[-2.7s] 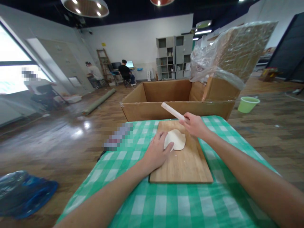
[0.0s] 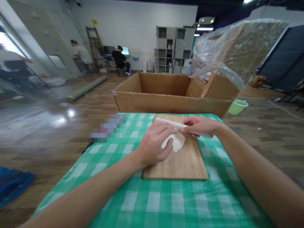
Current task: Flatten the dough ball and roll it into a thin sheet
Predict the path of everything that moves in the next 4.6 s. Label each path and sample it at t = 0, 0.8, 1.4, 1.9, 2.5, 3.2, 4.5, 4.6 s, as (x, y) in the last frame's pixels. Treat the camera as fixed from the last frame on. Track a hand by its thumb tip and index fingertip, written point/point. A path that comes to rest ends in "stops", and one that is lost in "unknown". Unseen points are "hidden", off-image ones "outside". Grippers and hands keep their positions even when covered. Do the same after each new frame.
white rolling pin: (175, 125) (173, 134) (174, 139) (174, 134) (173, 126) (169, 125) (168, 122) (167, 122)
left hand: (171, 140)/(177, 136) (165, 131)/(164, 134) (169, 135)/(160, 137) (168, 129)/(162, 129) (165, 118)/(162, 122) (165, 119)/(166, 117) (164, 117)/(163, 118) (164, 117)/(163, 117)
right hand: (181, 134)/(185, 134) (177, 125)/(183, 133) (182, 136)/(184, 139) (182, 128)/(186, 134) (182, 115)/(185, 120) (174, 122)/(181, 129) unknown

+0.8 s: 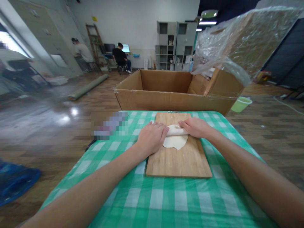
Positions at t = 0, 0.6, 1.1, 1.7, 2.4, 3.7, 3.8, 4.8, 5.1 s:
white rolling pin: (175, 132) (176, 136) (176, 132) (175, 123) (171, 123) (170, 120) (169, 120) (174, 131) (172, 124)
left hand: (167, 129)/(166, 131) (171, 133)/(162, 134) (170, 126)/(164, 126) (167, 115)/(163, 120) (167, 116)/(168, 115) (166, 114)/(164, 115) (166, 114)/(164, 115) (172, 134)/(168, 128) (172, 118)/(170, 116)
right hand: (180, 123)/(185, 131) (184, 133)/(186, 136) (184, 125)/(188, 131) (184, 112)/(188, 117) (176, 120)/(183, 126) unknown

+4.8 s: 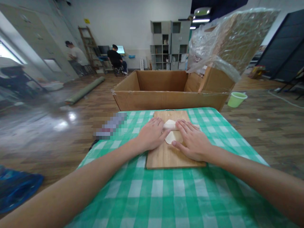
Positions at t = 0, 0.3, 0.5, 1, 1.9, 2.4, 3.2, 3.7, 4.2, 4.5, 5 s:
white rolling pin: (171, 127) (169, 121) (170, 119) (174, 126) (169, 127) (168, 122) (175, 130) (173, 127) (165, 125) (165, 120) (165, 119)
left hand: (169, 130)/(165, 125) (169, 115)/(167, 113) (169, 113)/(167, 111) (171, 124)/(166, 121) (169, 128)/(164, 120) (166, 118)/(165, 115) (168, 141)/(163, 127) (167, 137)/(161, 124) (163, 122)/(160, 117) (162, 115)/(160, 113) (162, 115)/(161, 112)
right hand: (172, 142)/(176, 124) (172, 120)/(174, 118) (172, 120)/(173, 113) (173, 135)/(178, 120) (170, 129)/(172, 118) (168, 117)/(170, 113) (170, 148)/(173, 126) (170, 141)/(169, 122) (165, 121)/(164, 116) (164, 115)/(164, 112) (164, 112)/(164, 110)

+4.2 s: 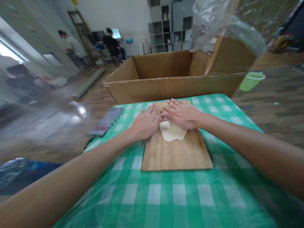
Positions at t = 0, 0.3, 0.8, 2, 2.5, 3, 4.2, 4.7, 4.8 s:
white rolling pin: (164, 118) (164, 113) (165, 112) (170, 115) (169, 109) (168, 114) (171, 127) (173, 119) (174, 117)
left hand: (162, 116)/(159, 109) (161, 107)/(160, 104) (161, 107)/(160, 103) (166, 113)/(160, 108) (163, 102)/(158, 98) (164, 112)/(158, 106) (164, 118)/(164, 116) (169, 112)/(166, 107) (170, 108)/(168, 105)
right hand: (163, 115)/(163, 108) (162, 107)/(163, 103) (163, 104)/(164, 101) (170, 103)/(170, 101) (167, 98)/(166, 96) (170, 109)/(170, 105) (175, 135)/(173, 122) (171, 107)/(169, 105) (171, 106)/(169, 104)

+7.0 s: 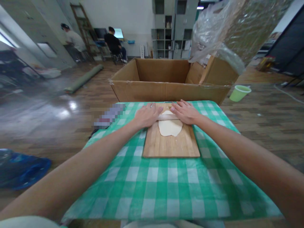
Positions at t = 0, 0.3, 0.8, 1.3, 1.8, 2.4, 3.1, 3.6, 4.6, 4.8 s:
white rolling pin: (167, 117) (167, 122) (167, 131) (166, 124) (163, 117) (164, 117) (161, 129) (164, 137) (162, 123) (164, 127)
left hand: (159, 113)/(161, 109) (162, 120)/(158, 116) (162, 144)/(158, 125) (165, 137)/(158, 120) (156, 115)/(154, 109) (157, 114)/(156, 113) (156, 144)/(151, 124) (159, 156)/(154, 134) (159, 117)/(158, 112) (158, 121)/(154, 115)
right hand: (171, 110)/(172, 107) (172, 119)/(174, 113) (174, 147)/(177, 124) (171, 116)/(170, 110) (161, 102)/(163, 100) (166, 110)/(167, 107) (161, 148)/(167, 124) (165, 175)/(168, 138) (164, 127)/(166, 114) (163, 142)/(167, 119)

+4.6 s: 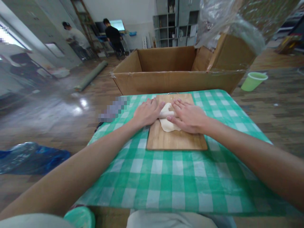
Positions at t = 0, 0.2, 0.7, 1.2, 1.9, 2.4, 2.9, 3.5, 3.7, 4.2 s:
white rolling pin: (166, 115) (168, 118) (169, 130) (167, 120) (169, 110) (165, 116) (162, 125) (160, 131) (161, 133) (165, 118)
left hand: (162, 109)/(162, 103) (162, 113)/(157, 106) (168, 146)/(158, 124) (171, 126)/(162, 108) (167, 105)/(163, 101) (171, 117)/(163, 104) (164, 138)/(161, 120) (159, 153)/(158, 127) (159, 157)/(158, 130) (162, 117)/(161, 107)
right hand: (167, 119)/(170, 105) (167, 134)/(171, 110) (174, 170)/(175, 130) (175, 118)/(173, 107) (170, 98)/(167, 98) (174, 116)/(173, 106) (172, 147)/(172, 120) (173, 162)/(171, 128) (175, 166)/(171, 131) (171, 116)/(169, 107)

